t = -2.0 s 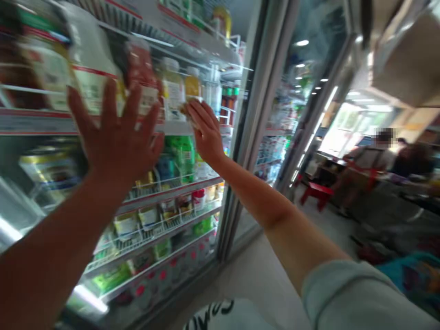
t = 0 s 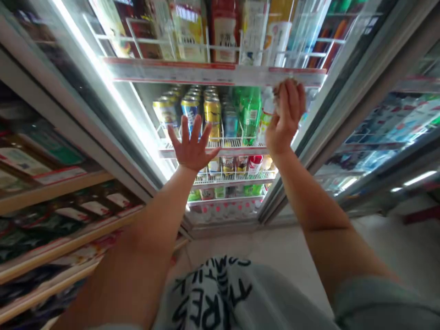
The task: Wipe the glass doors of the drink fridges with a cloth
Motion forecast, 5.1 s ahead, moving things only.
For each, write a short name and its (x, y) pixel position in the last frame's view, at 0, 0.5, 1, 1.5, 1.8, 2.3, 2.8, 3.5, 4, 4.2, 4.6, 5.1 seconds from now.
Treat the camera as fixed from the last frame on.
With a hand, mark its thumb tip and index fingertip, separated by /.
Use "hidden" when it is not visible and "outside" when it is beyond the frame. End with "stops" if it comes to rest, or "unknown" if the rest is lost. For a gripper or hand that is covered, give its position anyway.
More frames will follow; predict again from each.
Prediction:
crumpled beige cloth: (279, 90) (237, 131) (242, 136) (241, 72) (198, 112) (196, 82) (237, 60) (223, 129) (234, 97) (241, 87) outside outside
left hand: (224, 148)/(210, 123) (226, 149)/(202, 121) (224, 147)/(202, 120) (195, 137)/(179, 93) (190, 127)/(177, 87) (189, 128)/(179, 86) (189, 128)/(177, 86) (188, 128)/(173, 84) (188, 126)/(174, 86) (189, 126)/(174, 86) (190, 126)/(173, 86) (204, 46)/outside
right hand: (275, 112)/(270, 88) (251, 140)/(239, 126) (251, 144)/(238, 133) (250, 96)/(241, 74) (210, 122)/(192, 111) (208, 103)/(192, 83) (241, 89)/(232, 55) (235, 136)/(214, 128) (253, 110)/(234, 92) (257, 103)/(242, 81) outside outside

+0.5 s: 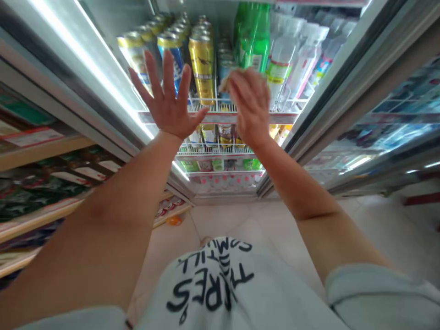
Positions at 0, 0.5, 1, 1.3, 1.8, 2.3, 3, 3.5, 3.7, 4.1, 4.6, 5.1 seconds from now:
crumpled beige cloth: (227, 84) (234, 93) outside (165, 45) outside outside (204, 79) (216, 13) outside hidden hidden hidden
left hand: (214, 113)/(183, 71) (212, 109)/(182, 68) (169, 90)/(136, 12) (159, 74)/outside (155, 74)/outside (156, 75)/outside (159, 77)/outside (156, 72)/outside stops
right hand: (245, 98)/(229, 76) (246, 106)/(230, 89) (241, 6)/outside (184, 65)/(157, 44) (173, 23)/outside outside (223, 91)/(191, 75) (246, 41)/outside (253, 26)/outside unknown

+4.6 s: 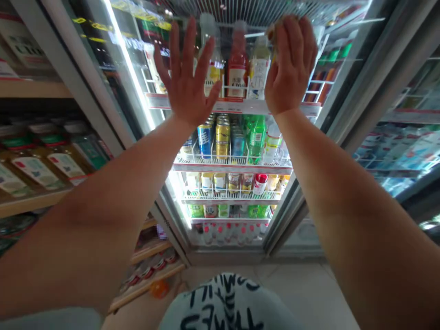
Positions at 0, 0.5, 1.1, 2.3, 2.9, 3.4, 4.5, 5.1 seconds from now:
crumpled beige cloth: (273, 33) (245, 66) (273, 46) (245, 71) (264, 60) (245, 76) (250, 74) (246, 78)
left hand: (219, 89)/(208, 45) (234, 87)/(220, 43) (231, 86)/(223, 41) (227, 90)/(219, 42) (222, 91)/(217, 42) (221, 90)/(217, 43) (221, 90)/(216, 48) (220, 92)/(213, 47)
right hand: (281, 54)/(276, 25) (253, 75)/(244, 57) (275, 61)/(276, 36) (248, 91)/(238, 70) (267, 80)/(266, 55) (249, 94)/(239, 73) (256, 89)/(248, 67) (251, 96)/(245, 71)

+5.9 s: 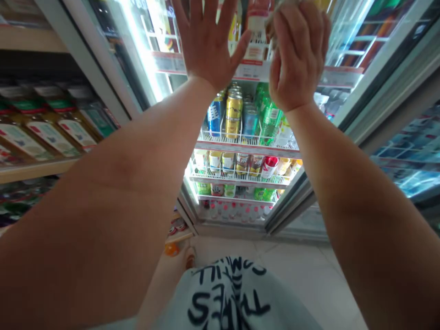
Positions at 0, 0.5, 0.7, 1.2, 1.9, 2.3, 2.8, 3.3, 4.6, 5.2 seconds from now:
crumpled beige cloth: (272, 23) (273, 22) (284, 13) (271, 21) (279, 15) outside (293, 11) (255, 15) outside hidden
left hand: (233, 48)/outside (239, 44)/outside (244, 42)/outside (249, 39)/outside (246, 42)/outside (242, 45)/outside (242, 47)/outside (247, 42)/outside (245, 44)/outside (237, 51)/outside
right hand: (278, 49)/(276, 12) (281, 46)/(272, 14) (285, 45)/(275, 7) (276, 53)/(265, 18) (286, 45)/(282, 6) (309, 36)/outside (292, 43)/(292, 7) (263, 22)/(244, 11) outside outside

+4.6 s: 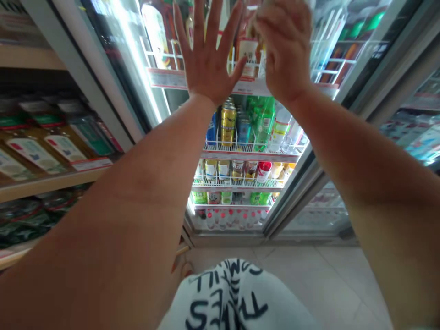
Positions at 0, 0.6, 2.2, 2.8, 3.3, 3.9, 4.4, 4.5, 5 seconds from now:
crumpled beige cloth: (254, 25) hidden hidden (258, 49) (256, 56) (219, 54) (171, 93) (184, 106) (236, 133)
left hand: (240, 65)/(236, 2) (232, 69)/(225, 6) (234, 67)/(225, 10) (252, 73)/(240, 14) (242, 72)/(251, 37) (228, 89)/(231, 79) (195, 119)/(196, 105) (198, 128)/(198, 111) (231, 144)/(235, 127)
right hand: (263, 23)/(252, 8) (279, 23)/(268, 18) unknown

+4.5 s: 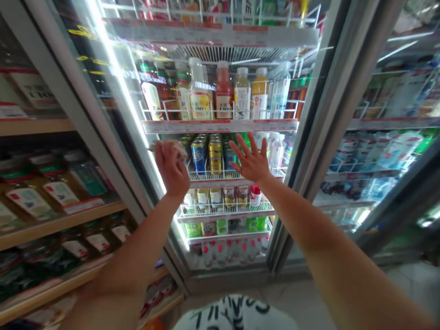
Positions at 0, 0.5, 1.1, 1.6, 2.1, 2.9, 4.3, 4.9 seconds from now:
crumpled beige cloth: (172, 149) (219, 165) (179, 145) (190, 143) (220, 168) (219, 163) (193, 122) (226, 129)
left hand: (184, 165)/(184, 152) (216, 174)/(217, 160) (197, 161)/(193, 145) (200, 159)/(200, 142) (211, 173)/(224, 165) (212, 169)/(227, 159) (203, 144)/(208, 128) (221, 138)/(234, 132)

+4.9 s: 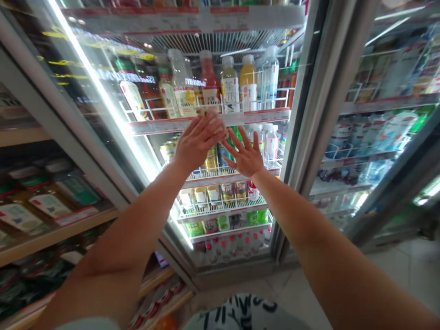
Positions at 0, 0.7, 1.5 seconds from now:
crumpled beige cloth: (214, 123) (234, 109) (233, 89)
left hand: (210, 133)/(223, 125) (232, 115)/(242, 112) (243, 118)/(249, 117)

